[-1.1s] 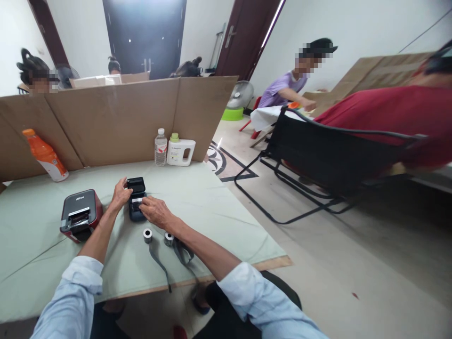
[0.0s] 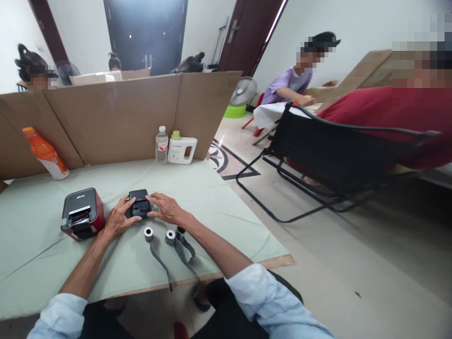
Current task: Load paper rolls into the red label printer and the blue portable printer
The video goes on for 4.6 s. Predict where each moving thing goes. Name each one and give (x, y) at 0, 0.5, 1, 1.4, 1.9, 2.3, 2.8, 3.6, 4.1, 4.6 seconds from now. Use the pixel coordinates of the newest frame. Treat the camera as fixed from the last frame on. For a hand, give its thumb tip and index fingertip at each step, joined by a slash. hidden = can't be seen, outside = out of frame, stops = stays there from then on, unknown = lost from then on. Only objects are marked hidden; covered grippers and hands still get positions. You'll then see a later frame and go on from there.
blue portable printer: (139, 203) (139, 204) (138, 204) (148, 199) (171, 195) (171, 197) stops
red label printer: (82, 213) (82, 213) (82, 213) (82, 213) (82, 213) (82, 213) (82, 213) (79, 216) (106, 205) (133, 202)
left hand: (139, 218)/(135, 198) (139, 217)/(135, 200) (138, 220)/(134, 195) (148, 214)/(144, 190) (174, 211)/(168, 188) (172, 213)/(170, 188) (164, 214)/(167, 193) (85, 236)/(76, 214) (111, 225)/(101, 200) (137, 220)/(127, 194)
right hand: (149, 215)/(144, 198) (148, 216)/(143, 200) (148, 215)/(146, 204) (157, 210)/(154, 200) (179, 203)/(177, 192) (181, 203)/(178, 193) (184, 203)/(182, 195) (86, 236)/(86, 210) (113, 227)/(111, 205) (143, 220)/(135, 202)

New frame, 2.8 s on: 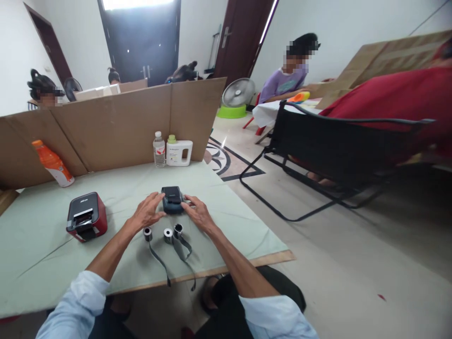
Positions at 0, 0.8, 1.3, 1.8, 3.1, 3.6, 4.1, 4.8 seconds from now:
red label printer: (87, 218) (84, 218) (108, 207) (133, 203) stops
dark paper roll with white end: (148, 234) (148, 234) (148, 234) (148, 234) (159, 237) (148, 237) (145, 236) (147, 239)
dark paper roll with white end: (168, 235) (168, 235) (168, 235) (168, 235) (169, 236) (157, 240) stops
thin dark paper roll with black core: (178, 231) (178, 231) (178, 231) (178, 231) (176, 232) (165, 233) (164, 237) (164, 239)
left hand: (164, 214)/(165, 195) (90, 235)/(81, 216) (113, 225)/(104, 203) (138, 220)/(128, 197) (162, 246)/(166, 235) (155, 247)/(157, 234) (150, 243)/(155, 235) (127, 230)/(130, 226)
right hand: (182, 204)/(181, 196) (90, 235)/(91, 212) (114, 226)/(113, 207) (141, 219)/(135, 204) (177, 240)/(171, 229) (165, 243)/(162, 234) (162, 246)/(163, 237) (166, 225)/(160, 220)

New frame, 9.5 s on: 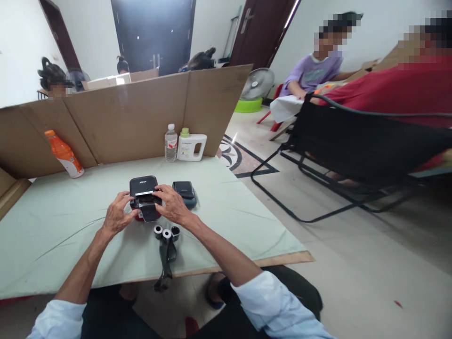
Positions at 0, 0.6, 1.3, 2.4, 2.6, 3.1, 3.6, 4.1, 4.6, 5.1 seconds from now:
dark paper roll with white end: hidden hidden hidden (146, 197) (146, 197) (145, 195) (142, 191) (143, 191) (150, 191) (189, 223)
left hand: (136, 209)/(135, 200) (136, 209)/(135, 202) (136, 209)/(136, 202) (137, 207)/(137, 199) (133, 193)/(137, 187) (135, 207)/(140, 195) (141, 197)/(143, 191) (144, 192)/(143, 192) (153, 193)/(156, 190) (186, 227)/(190, 232)
right hand: (156, 203)/(150, 196) (153, 210)/(153, 188) (153, 210)/(152, 188) (154, 210)/(153, 189) (154, 211)/(153, 189) (154, 210)/(148, 194) (149, 182)/(141, 184) (144, 171)/(140, 176) (183, 183)/(184, 183) (225, 245)/(223, 249)

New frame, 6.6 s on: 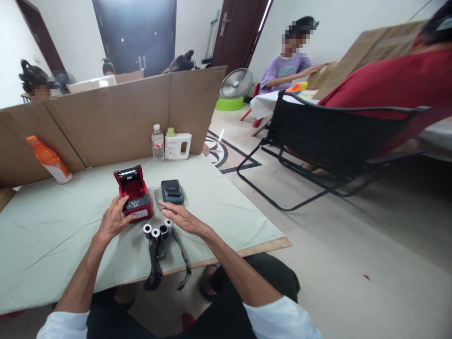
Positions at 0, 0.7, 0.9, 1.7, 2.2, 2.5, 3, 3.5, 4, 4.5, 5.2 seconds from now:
dark paper roll with white end: (148, 231) (148, 231) (148, 231) (148, 229) (132, 219) (134, 207) (132, 190) (133, 188) (133, 185) (133, 188) (133, 196)
left hand: (131, 215)/(130, 197) (134, 213)/(128, 194) (133, 206)/(124, 186) (144, 231)/(155, 220) (125, 223)/(134, 216) (124, 210)/(129, 202) (125, 193)/(129, 186) (127, 191)/(130, 184) (128, 187)/(129, 181) (129, 191)/(131, 185) (127, 196)/(135, 192)
right hand: (161, 212)/(155, 203) (156, 206)/(148, 200) (156, 206)/(148, 201) (158, 213)/(156, 218) (157, 213)/(152, 214) (147, 214)/(140, 205) (140, 203)/(135, 189) (141, 220)/(130, 199) (137, 218)/(128, 193) (148, 203)/(136, 194) (143, 209)/(137, 207)

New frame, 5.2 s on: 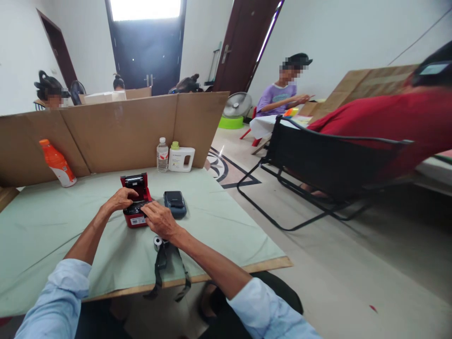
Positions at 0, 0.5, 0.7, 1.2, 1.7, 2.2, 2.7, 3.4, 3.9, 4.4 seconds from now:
red label printer: (137, 209) (137, 209) (137, 209) (137, 206) (138, 205) (138, 205) (138, 205) (138, 205) (138, 206) (121, 206)
left hand: (131, 203)/(140, 199) (136, 203)/(141, 202) (129, 192)/(132, 192) (125, 193)/(124, 180) (130, 220)/(129, 201) (131, 219)/(128, 202) (132, 219)/(129, 204) (132, 219)/(128, 202) (133, 221)/(129, 203) (116, 221)/(110, 203)
right hand: (147, 217)/(140, 214) (142, 215)/(139, 215) (140, 218)/(137, 218) (141, 220)/(135, 219) (140, 221)/(135, 221) (147, 220)/(145, 199) (148, 218)/(145, 201) (148, 217)/(146, 199) (146, 218)/(143, 203) (130, 218)/(127, 205)

